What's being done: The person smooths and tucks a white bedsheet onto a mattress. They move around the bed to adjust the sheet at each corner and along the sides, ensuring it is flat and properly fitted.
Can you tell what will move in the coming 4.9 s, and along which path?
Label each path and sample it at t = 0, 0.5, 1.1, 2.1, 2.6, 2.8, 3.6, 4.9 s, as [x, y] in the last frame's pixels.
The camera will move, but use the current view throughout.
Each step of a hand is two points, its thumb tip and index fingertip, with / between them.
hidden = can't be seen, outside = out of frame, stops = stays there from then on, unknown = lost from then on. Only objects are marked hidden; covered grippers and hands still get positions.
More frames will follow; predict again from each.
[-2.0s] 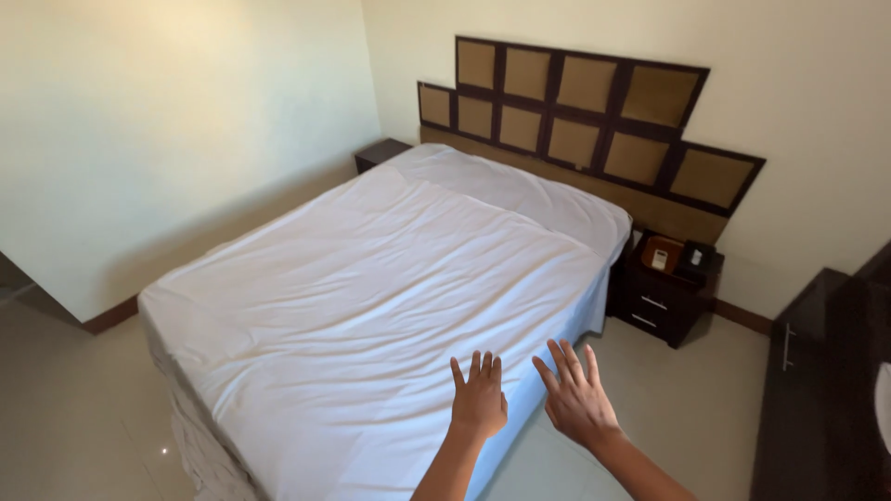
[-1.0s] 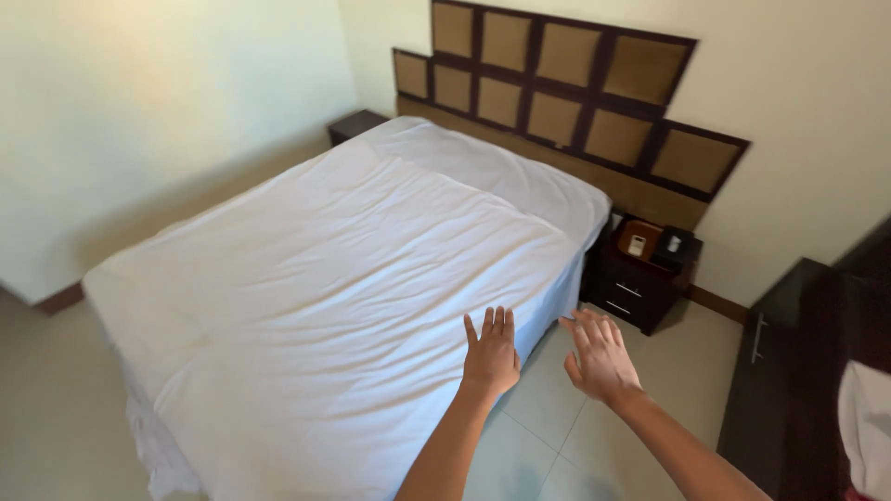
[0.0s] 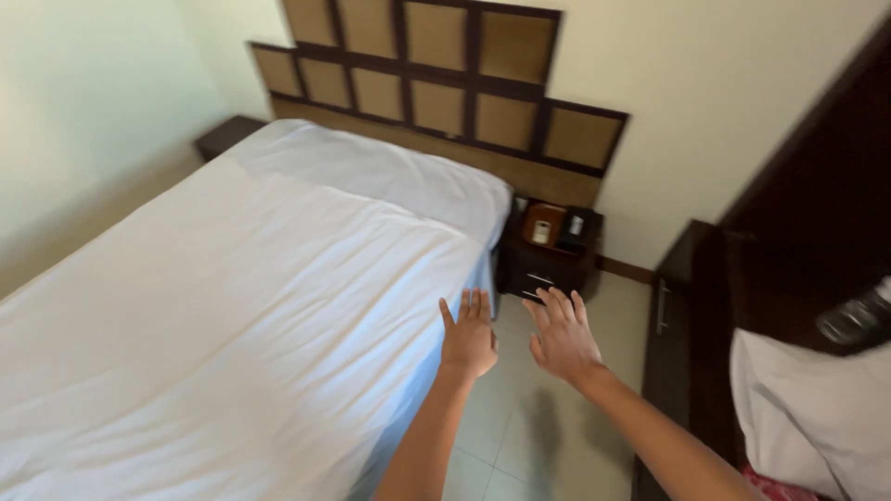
white bedsheet: [258, 292] [258, 292] [258, 292] [258, 292] [258, 292] [258, 292] [258, 292] [404, 283]
left hand: [488, 339]/[482, 297] [552, 290]/[551, 251] [588, 264]/[588, 231] [610, 254]/[618, 228] [526, 246]/[515, 223] [494, 250]/[480, 229] [436, 237]/[421, 230] [482, 277]/[476, 264]
right hand: [536, 340]/[532, 303] [611, 289]/[610, 259] [637, 265]/[637, 238] [662, 263]/[670, 238] [569, 231]/[561, 209] [533, 232]/[521, 213] [467, 210]/[455, 203] [483, 245]/[474, 240]

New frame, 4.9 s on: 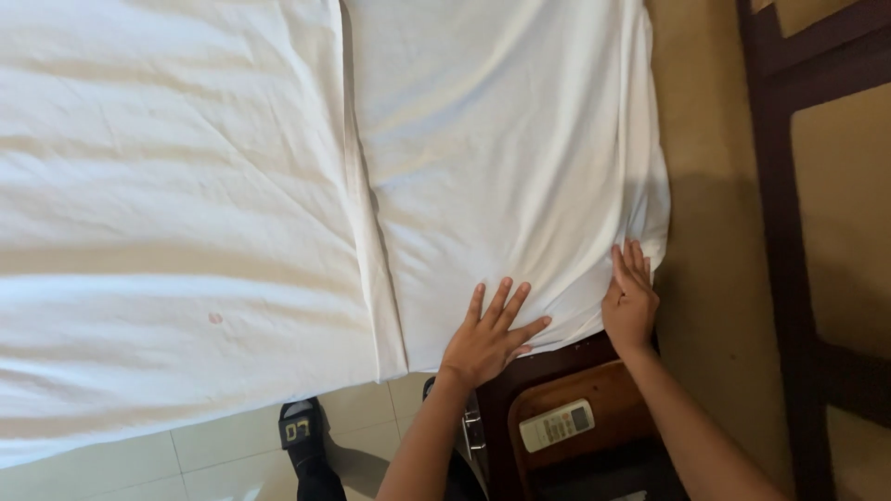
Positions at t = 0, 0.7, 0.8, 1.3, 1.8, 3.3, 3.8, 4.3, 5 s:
white bedsheet: [376, 195] [357, 188] [356, 181] [361, 204] [345, 184] outside stops
left hand: [528, 349]/[547, 313] [555, 389]/[566, 355] [554, 389]/[564, 357] [555, 405]/[564, 375] [573, 375]/[581, 341] unknown
right hand: [618, 272]/[614, 242] [649, 300]/[651, 267] [617, 292]/[648, 264] [637, 262]/[652, 259] [631, 217]/[638, 238] unknown

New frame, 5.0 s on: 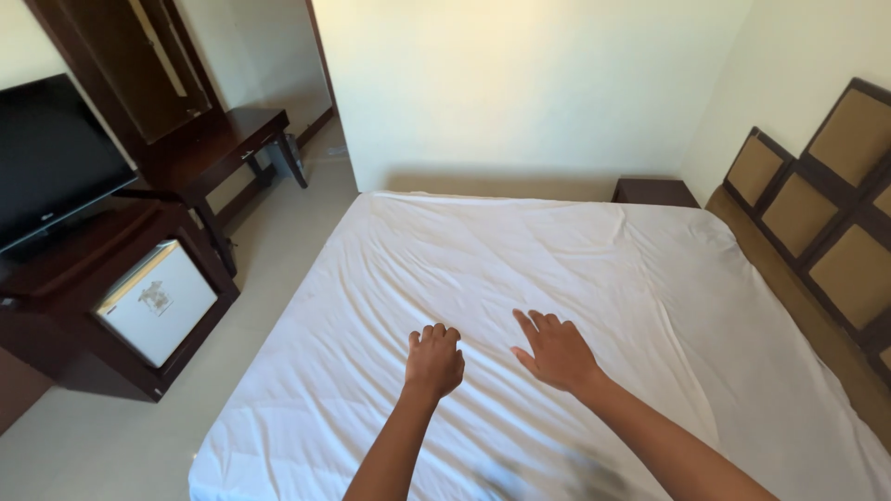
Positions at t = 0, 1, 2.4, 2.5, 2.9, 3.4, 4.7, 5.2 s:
left hand: [455, 354]/[452, 341] [477, 364]/[484, 349] [325, 412]/[349, 376] [313, 406]/[336, 372] [261, 412]/[288, 373] [223, 426]/[255, 391] [138, 302]/[161, 277] [119, 304]/[142, 277]
right hand: [514, 352]/[518, 313] [527, 385]/[553, 358] [357, 443]/[384, 400] [335, 442]/[362, 399] [275, 457]/[299, 432] [215, 468]/[232, 427] [135, 322]/[151, 295] [119, 318]/[136, 289]

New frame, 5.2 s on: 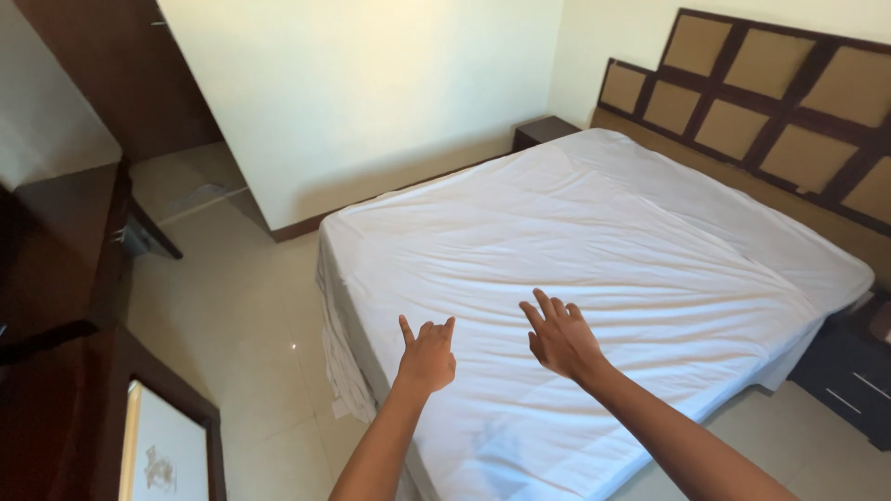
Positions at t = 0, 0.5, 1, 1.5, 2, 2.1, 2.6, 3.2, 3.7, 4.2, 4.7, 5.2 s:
left hand: [446, 355]/[447, 317] [400, 347]/[405, 312] [355, 338]/[361, 304] [353, 321]/[361, 291] [318, 277]/[329, 252] [314, 272]/[325, 248] [300, 251]/[312, 231] [295, 207]/[307, 193] [284, 181]/[295, 169] [284, 173]/[295, 163] [296, 154]/[307, 145] [302, 145]/[314, 138]
right hand: [532, 333]/[527, 300] [475, 333]/[473, 298] [418, 332]/[416, 296] [411, 315]/[409, 281] [363, 276]/[365, 244] [356, 271]/[358, 239] [346, 246]/[349, 219] [326, 202]/[333, 178] [305, 182]/[313, 159] [310, 169]/[319, 147] [305, 154]/[315, 135] [316, 146]/[327, 127]

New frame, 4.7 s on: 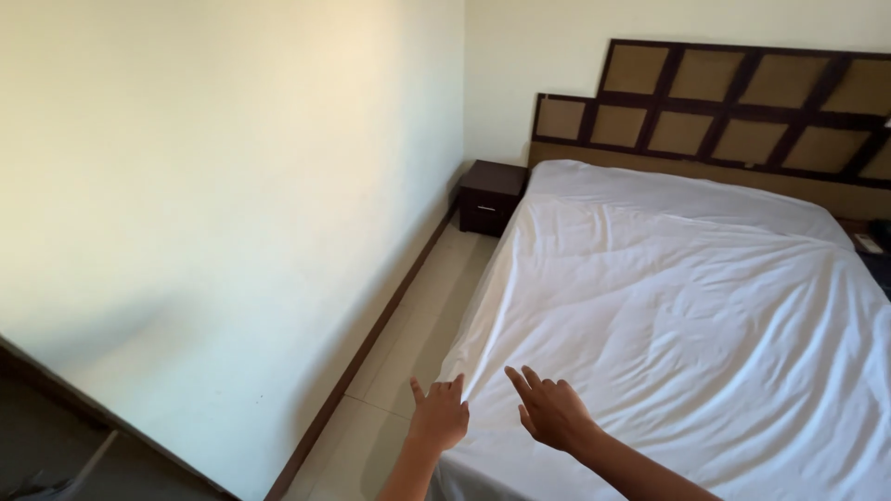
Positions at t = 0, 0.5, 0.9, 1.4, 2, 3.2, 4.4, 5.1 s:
left hand: [464, 406]/[457, 376] [451, 380]/[448, 354] [442, 368]/[442, 343] [424, 366]/[431, 344] [426, 348]/[437, 328] [461, 343]/[481, 332] [488, 298]/[507, 293] [502, 301]/[520, 297]
right hand: [525, 409]/[515, 364] [506, 376]/[504, 336] [488, 367]/[486, 328] [455, 390]/[463, 350] [463, 367]/[474, 328] [487, 387]/[512, 360] [496, 333]/[522, 315] [518, 339]/[545, 321]

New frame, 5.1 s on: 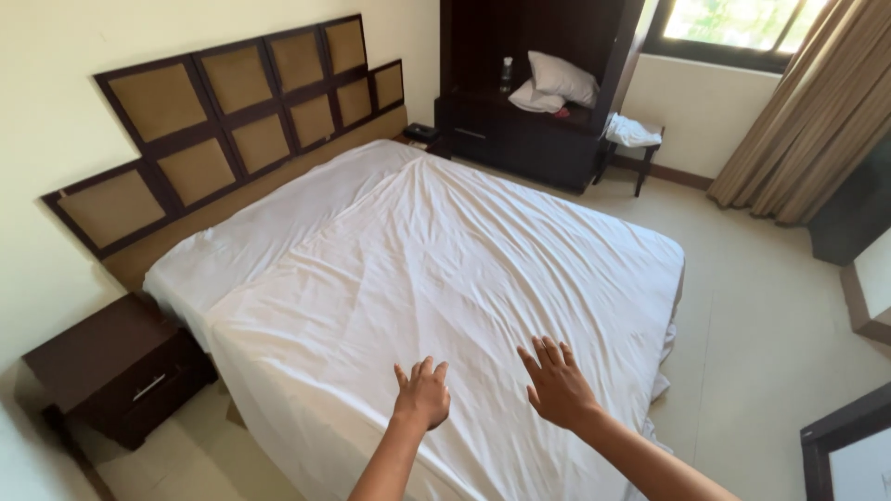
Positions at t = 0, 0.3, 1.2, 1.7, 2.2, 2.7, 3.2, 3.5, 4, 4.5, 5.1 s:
left hand: [444, 388]/[441, 362] [432, 365]/[432, 343] unknown
right hand: [528, 385]/[522, 343] [514, 370]/[512, 330] [457, 343]/[456, 306] [426, 317]/[426, 284] [382, 307]/[384, 276] [393, 293]/[397, 263] [406, 300]/[410, 268] [420, 310]/[423, 278] [446, 316]/[445, 283] [451, 324]/[450, 289] [453, 336]/[453, 301]

